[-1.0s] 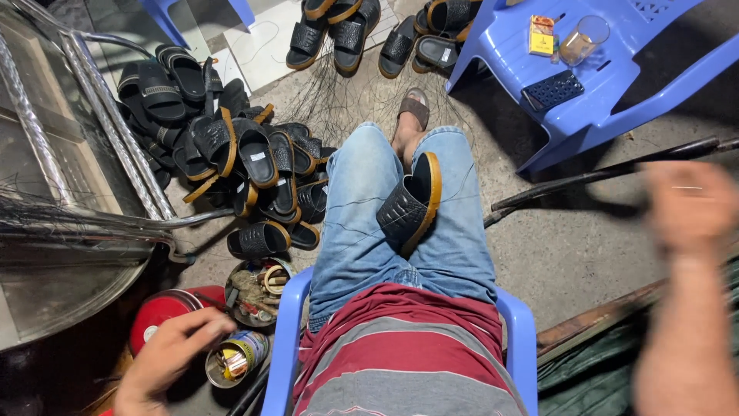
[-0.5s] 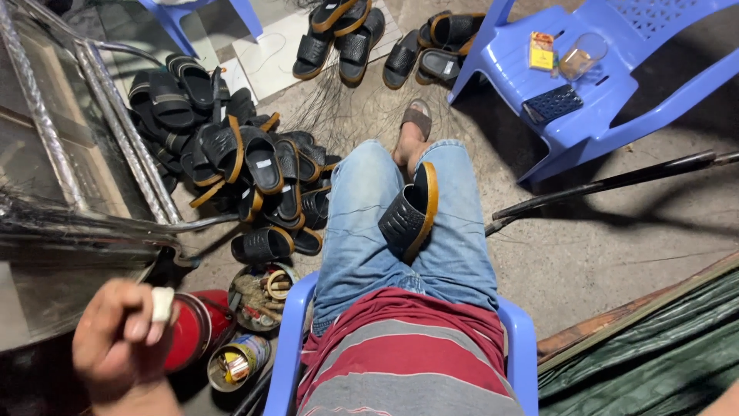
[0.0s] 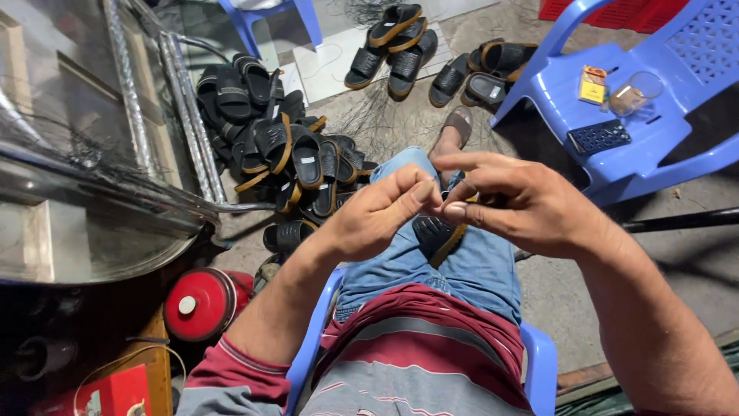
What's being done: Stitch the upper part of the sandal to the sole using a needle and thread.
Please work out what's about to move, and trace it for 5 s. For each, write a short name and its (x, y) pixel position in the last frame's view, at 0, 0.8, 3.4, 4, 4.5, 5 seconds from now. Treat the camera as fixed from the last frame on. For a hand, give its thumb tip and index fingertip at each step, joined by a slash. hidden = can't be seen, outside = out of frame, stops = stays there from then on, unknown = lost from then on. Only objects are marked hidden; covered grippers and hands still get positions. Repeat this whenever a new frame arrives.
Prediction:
black slide sandal with tan sole: (439, 235) (439, 235) (439, 235) (439, 235) (464, 202) (452, 215)
stitching needle with short handle: (460, 207) (501, 143) hidden hidden hidden hidden
black sewing thread: (442, 199) (432, 147) (395, 121) (372, 122) (384, 172) (392, 205)
left hand: (427, 188)/(437, 207) (418, 162)/(423, 173) (370, 105)/(383, 124) (345, 94)/(361, 101) (479, 251)/(490, 195) (264, 145)/(257, 147)
right hand: (455, 218)/(453, 211) (466, 142)/(455, 130) (556, 92)/(559, 62) (606, 139)/(591, 153) unknown

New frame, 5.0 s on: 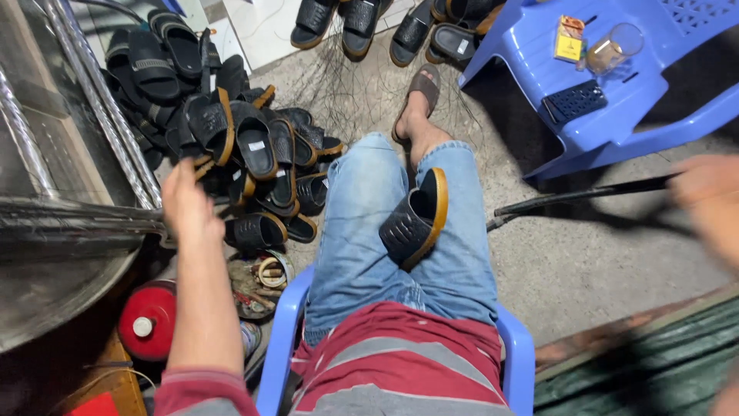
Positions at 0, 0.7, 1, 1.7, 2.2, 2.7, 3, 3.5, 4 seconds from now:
black slide sandal with tan sole: (416, 220) (416, 220) (429, 214) (429, 216) (432, 216) (432, 215) (432, 215) (431, 215) (427, 213)
stitching needle with short handle: hidden (431, 242) (468, 222) (458, 226) (465, 224) (466, 224) hidden hidden hidden
black sewing thread: (352, 228) (356, 209) (348, 214) (354, 227) (359, 227) stops
left hand: (189, 163)/(183, 162) (383, 225)/(394, 183) (427, 230)/(426, 201) (444, 229)/(446, 225) (451, 229)/(453, 224) stops
right hand: (683, 186)/(679, 178) (403, 239)/(408, 225) (448, 226)/(444, 203) (475, 237)/(461, 227) (484, 237)/(468, 225) (485, 235)/(468, 224) (485, 238)/(470, 226) (478, 223)/(467, 219) (466, 219)/(461, 214)

